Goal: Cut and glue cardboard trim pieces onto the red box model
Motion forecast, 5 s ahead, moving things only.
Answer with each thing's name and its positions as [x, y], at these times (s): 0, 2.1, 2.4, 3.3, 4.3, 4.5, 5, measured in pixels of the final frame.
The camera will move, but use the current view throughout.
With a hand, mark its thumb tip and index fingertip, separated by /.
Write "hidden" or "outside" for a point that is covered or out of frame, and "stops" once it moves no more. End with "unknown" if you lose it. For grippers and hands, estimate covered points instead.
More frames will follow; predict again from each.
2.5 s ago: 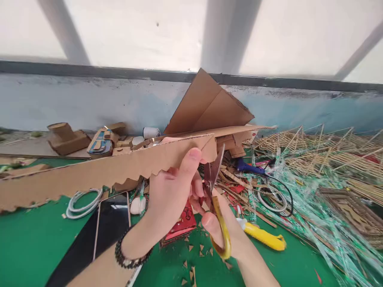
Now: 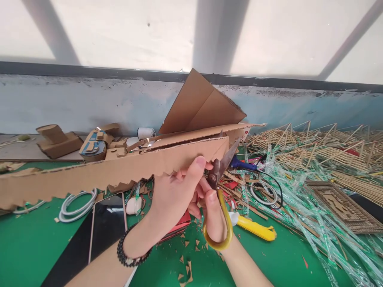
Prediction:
long sawtooth cardboard strip: [120, 171] [116, 171] [79, 133] [82, 107] [87, 109] [86, 106] [85, 104]
scissors with yellow and red handles: [217, 187] [214, 186] [195, 189] [204, 196] stops
left hand: [205, 156]/[209, 173] [204, 154]/[205, 175] [164, 123]/[164, 147] [182, 151]/[171, 182] [183, 151]/[172, 171] [184, 150]/[173, 180] [188, 150]/[178, 180]
right hand: [209, 186]/[178, 193] [199, 189]/[183, 186] [180, 196]/[185, 203] [197, 208]/[182, 201] [194, 204]/[182, 211] stops

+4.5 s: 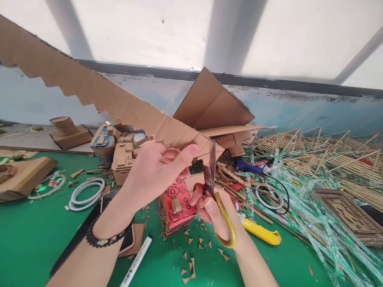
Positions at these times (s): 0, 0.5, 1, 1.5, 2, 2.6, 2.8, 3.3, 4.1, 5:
long sawtooth cardboard strip: [108, 97] [107, 95] [85, 119] [98, 149] [101, 174] [86, 168] [89, 161] [99, 154] [108, 160] [112, 164]
scissors with yellow and red handles: [214, 192] [213, 192] [210, 189] [242, 161] [240, 150] [238, 164] [240, 158] [217, 169] [208, 181] [210, 182]
left hand: [197, 147]/[184, 175] [200, 147]/[189, 176] [165, 117]/[155, 145] [195, 144]/[183, 176] [198, 144]/[188, 158] [176, 131]/[174, 154] [182, 132]/[177, 161] [200, 144]/[186, 184] [199, 142]/[190, 156] [203, 148]/[188, 154]
right hand: [202, 201]/[190, 208] [201, 200]/[191, 209] [197, 196]/[199, 207] [206, 167]/[204, 165] [205, 149]/[208, 157] [197, 160]/[200, 171] [209, 154]/[209, 167] [208, 183]/[195, 181] [197, 196]/[186, 187] [192, 193]/[186, 187]

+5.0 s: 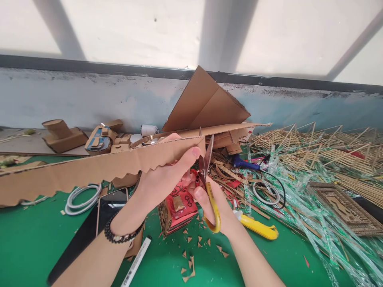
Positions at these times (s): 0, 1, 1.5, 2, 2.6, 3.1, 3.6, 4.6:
long sawtooth cardboard strip: [105, 167] [105, 169] [107, 170] [106, 170] [107, 171] [123, 144] [135, 124] [193, 168]
scissors with yellow and red handles: [206, 181] [208, 183] [208, 182] [207, 182] [210, 182] [213, 174] [226, 178] [225, 175]
left hand: [197, 147]/[184, 154] [193, 150]/[186, 174] [198, 151]/[188, 164] [199, 150]/[188, 158] [202, 153]/[193, 160] unknown
right hand: [189, 193]/[183, 187] [193, 185]/[188, 196] [192, 186]/[191, 198] [194, 190]/[192, 198] [193, 188]/[191, 202] [200, 177]/[195, 193] [200, 183]/[201, 190] [215, 184]/[197, 173]

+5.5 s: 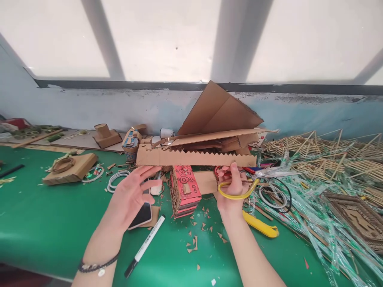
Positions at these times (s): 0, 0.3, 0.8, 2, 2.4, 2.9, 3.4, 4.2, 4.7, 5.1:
long sawtooth cardboard strip: [194, 159] [182, 159] [165, 145] [155, 90] [167, 97] [178, 101] [182, 101] [189, 113] [187, 111] [184, 111]
scissors with yellow and red handles: [254, 177] [248, 172] [234, 170] [208, 174] stops
left hand: [141, 174]/[151, 168] [153, 160]/[151, 163] [168, 144]/[161, 147] [182, 125]/[179, 130] [189, 127]/[184, 132] [196, 132]/[191, 135] [195, 133]/[192, 135] [197, 133]/[188, 150] [195, 132]/[186, 150] [193, 132]/[186, 150]
right hand: [234, 163]/[232, 171] [230, 163]/[222, 171] [211, 167]/[207, 171] [194, 179]/[195, 171] [192, 181]/[193, 176] [197, 177]/[193, 176] [193, 179]/[196, 180] [191, 181]/[193, 177] [190, 182]/[198, 183] [192, 180]/[194, 180]

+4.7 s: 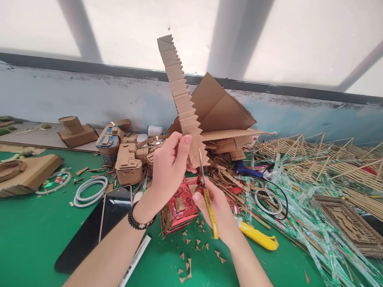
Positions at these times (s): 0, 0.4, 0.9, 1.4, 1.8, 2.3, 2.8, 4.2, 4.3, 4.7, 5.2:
long sawtooth cardboard strip: [184, 104] [181, 103] [184, 102] [183, 100] [183, 98] [187, 94] [190, 105] [190, 100] [190, 94] [192, 106] [168, 102]
scissors with yellow and red handles: [204, 187] [205, 187] [206, 187] [206, 187] [206, 188] [204, 188] [206, 188] [206, 191] [207, 190] [206, 191] [198, 194]
left hand: [195, 134]/[181, 157] [194, 133]/[181, 156] [197, 136]/[182, 158] [196, 135]/[183, 157] [197, 137]/[182, 159] [196, 138]/[187, 157] [197, 145]/[192, 154] [197, 146]/[193, 156] [198, 146]/[193, 156] [199, 145]/[192, 156] [169, 125]/[171, 141]
right hand: [185, 197]/[194, 195] [187, 194]/[189, 191] [187, 195]/[187, 187] [186, 195]/[187, 187] [187, 194]/[187, 191] [192, 187]/[194, 186] [192, 187]/[194, 188] [189, 191]/[187, 184] [190, 190]/[186, 182] [192, 188]/[188, 181] [185, 195]/[193, 201]

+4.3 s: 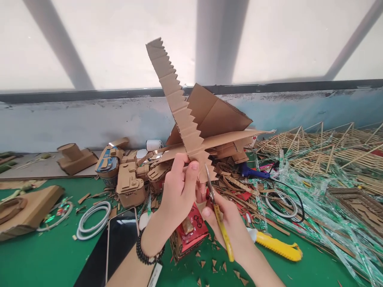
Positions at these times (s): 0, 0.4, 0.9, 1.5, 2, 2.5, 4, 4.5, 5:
long sawtooth cardboard strip: [181, 112] [185, 122] [161, 123] [142, 121] [114, 104] [100, 100] [133, 110] [147, 101] [159, 113]
scissors with yellow and red handles: [215, 205] [213, 205] [206, 208] [204, 213] [204, 214] [204, 213] [207, 210] [209, 210] [210, 210]
left hand: [197, 162]/[194, 171] [198, 161]/[194, 172] [165, 148]/[170, 160] [158, 159]/[164, 172] [157, 162]/[163, 174] [156, 162]/[163, 177] [164, 156]/[165, 177] [177, 161]/[175, 179] [176, 158]/[173, 178]
right hand: [197, 208]/[192, 197] [199, 205]/[193, 195] [193, 212]/[202, 217] [192, 212]/[203, 219] [192, 213]/[204, 220] [193, 214]/[205, 221] [193, 216]/[205, 225] [196, 213]/[202, 218] [197, 214]/[201, 216]

